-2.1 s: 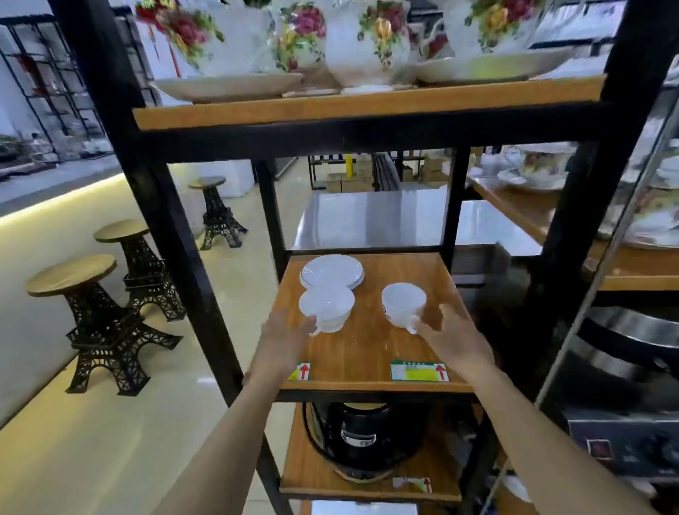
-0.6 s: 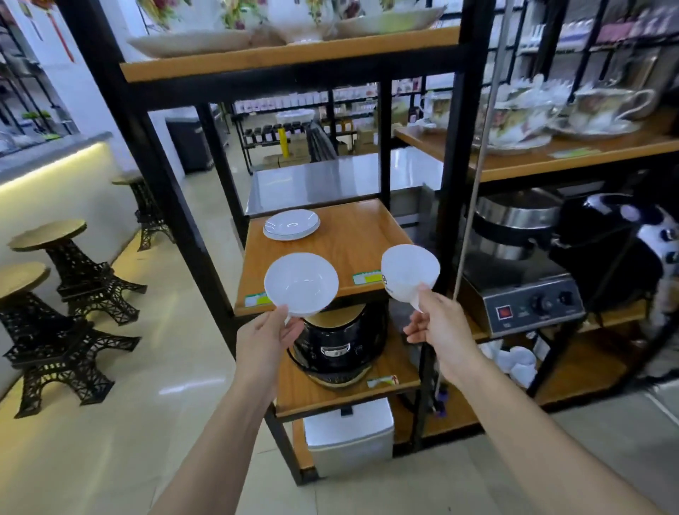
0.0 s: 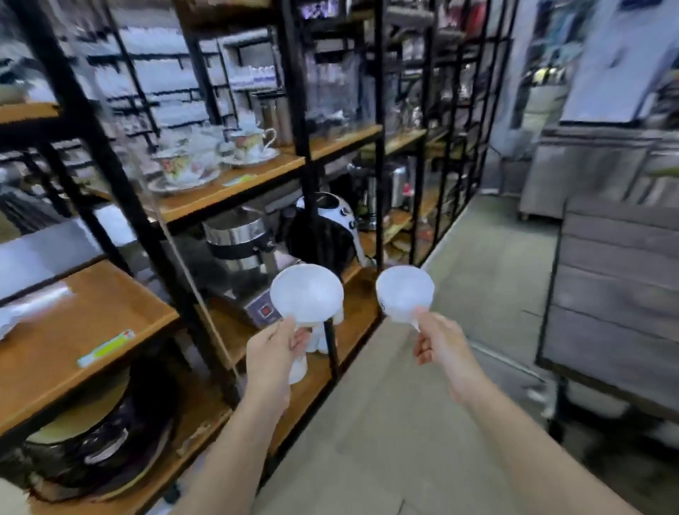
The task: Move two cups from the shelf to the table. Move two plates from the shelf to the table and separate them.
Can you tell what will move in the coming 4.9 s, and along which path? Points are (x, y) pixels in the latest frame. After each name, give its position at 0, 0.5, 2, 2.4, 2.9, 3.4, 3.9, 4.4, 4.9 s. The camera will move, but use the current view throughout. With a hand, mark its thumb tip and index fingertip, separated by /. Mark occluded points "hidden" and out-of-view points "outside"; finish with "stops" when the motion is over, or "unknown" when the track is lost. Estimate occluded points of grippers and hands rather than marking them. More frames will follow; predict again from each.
wide white cup: (307, 294) (581, 282) (634, 291) stops
small white cup: (404, 293) outside outside stops
left hand: (294, 317)/(301, 324) (576, 296)/(570, 317) (634, 306)/(640, 316) (627, 289)/(613, 303) (609, 283)/(577, 273) (384, 304)/(350, 285) (148, 347)/(99, 340) outside outside
right hand: (414, 308)/(409, 329) outside outside outside outside (433, 286)/(439, 242) (194, 326)/(198, 272) (38, 329)/(44, 279) outside/(24, 289)

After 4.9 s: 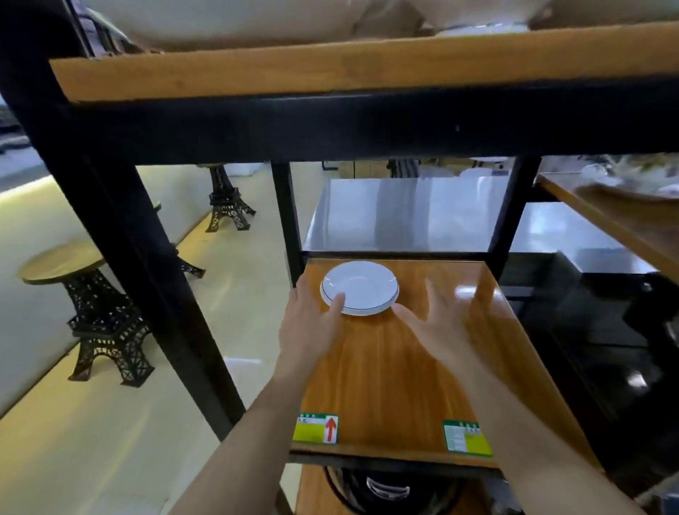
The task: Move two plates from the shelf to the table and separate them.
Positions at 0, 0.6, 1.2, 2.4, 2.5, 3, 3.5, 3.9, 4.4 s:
dark-rimmed white saucer: (360, 285) (360, 285) (369, 292) outside outside hidden hidden hidden hidden
plain white saucer: (360, 301) (359, 302) (368, 311) outside outside hidden hidden hidden hidden
left hand: (342, 290)/(308, 269) (335, 292)/(310, 288) (351, 312)/(343, 297) outside outside unknown
right hand: (393, 302)/(428, 276) (386, 284)/(397, 295) (391, 301)/(406, 294) outside outside unknown

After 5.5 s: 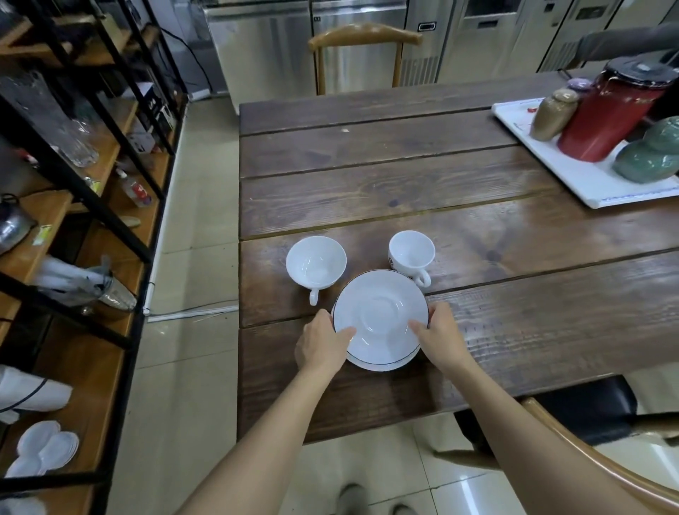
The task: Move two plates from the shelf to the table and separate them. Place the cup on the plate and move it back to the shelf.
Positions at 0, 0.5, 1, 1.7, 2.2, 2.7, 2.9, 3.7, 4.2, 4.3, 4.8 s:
wide white cup: (316, 263) (316, 263) (316, 263) (316, 263) (316, 263) (316, 263) (316, 263) (316, 263) (317, 264) (322, 263) (366, 291)
small white cup: (412, 254) (412, 254) (412, 254) (412, 254) (424, 248) (502, 275) (497, 283) stops
dark-rimmed white saucer: (380, 316) (484, 296) (489, 294) stops
left hand: (352, 323)/(334, 327) (447, 301)/(444, 301) (456, 301)/(453, 303) (402, 235)/(373, 227) (408, 247)/(409, 235) (482, 273)/(489, 259) (476, 282)/(479, 269) (331, 220)/(322, 208) (301, 262)/(303, 260) (303, 256)/(303, 259) (342, 291)/(351, 282)
right hand: (411, 320)/(421, 317) (513, 293)/(525, 284) (517, 292)/(521, 286) (452, 226)/(447, 225) (437, 226)/(426, 235) (522, 250)/(511, 267) (517, 258)/(508, 272) (386, 224)/(391, 219) (323, 244)/(326, 254) (328, 240)/(332, 247) (369, 262)/(370, 270)

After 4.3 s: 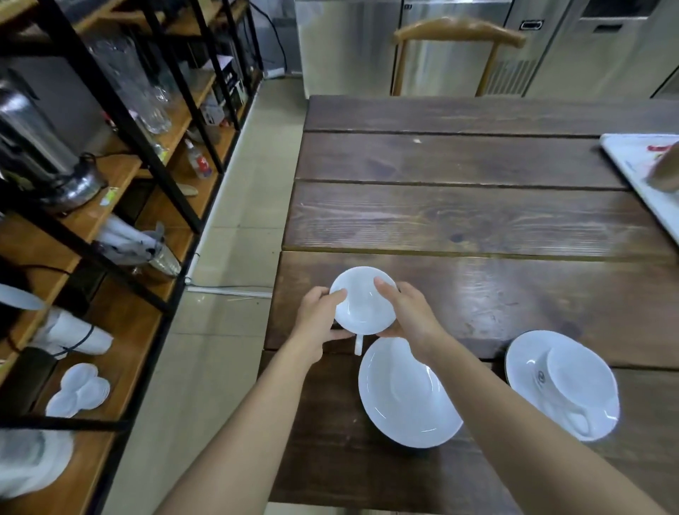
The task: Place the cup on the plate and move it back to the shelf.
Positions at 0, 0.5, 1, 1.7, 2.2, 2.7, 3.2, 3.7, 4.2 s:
wide white cup: (364, 302) (410, 351) (416, 383) (418, 377) (415, 380) (357, 386) outside hidden hidden
plain white saucer: (407, 392) (407, 392) (407, 392) (407, 392) (414, 398) (364, 408) outside hidden hidden
left hand: (344, 290)/(343, 291) (380, 342)/(393, 335) (384, 371)/(403, 358) (377, 350)/(367, 346) (395, 380)/(376, 366) (343, 407)/(306, 377) outside unknown
right hand: (375, 279)/(378, 284) (418, 319)/(417, 324) (429, 347)/(427, 353) (460, 345)/(454, 359) (436, 363)/(444, 390) (380, 348)/(393, 339) outside/(67, 499) unknown

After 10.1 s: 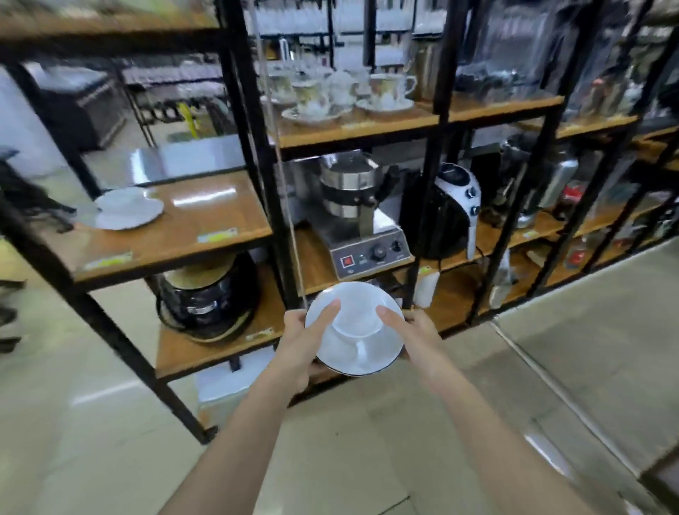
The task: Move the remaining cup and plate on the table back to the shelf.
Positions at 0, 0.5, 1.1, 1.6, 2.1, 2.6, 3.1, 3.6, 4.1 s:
small white cup: (355, 315) (226, 252) (202, 200) (202, 177) (210, 185) (204, 179) stops
dark-rimmed white saucer: (355, 333) (229, 265) (203, 207) (200, 184) (208, 190) stops
left hand: (336, 297)/(319, 310) (204, 240)/(195, 260) (185, 191)/(186, 208) (189, 170)/(187, 188) (198, 178)/(197, 196) (179, 164)/(191, 177) (175, 155)/(183, 168) (78, 181)/(99, 194) (84, 168)/(86, 178)
right hand: (376, 306)/(382, 315) (241, 241)/(255, 247) (213, 190)/(226, 198) (214, 170)/(228, 178) (219, 176)/(230, 188) (223, 161)/(232, 168) (222, 158)/(229, 165) (134, 170)/(141, 184) (146, 164)/(154, 173)

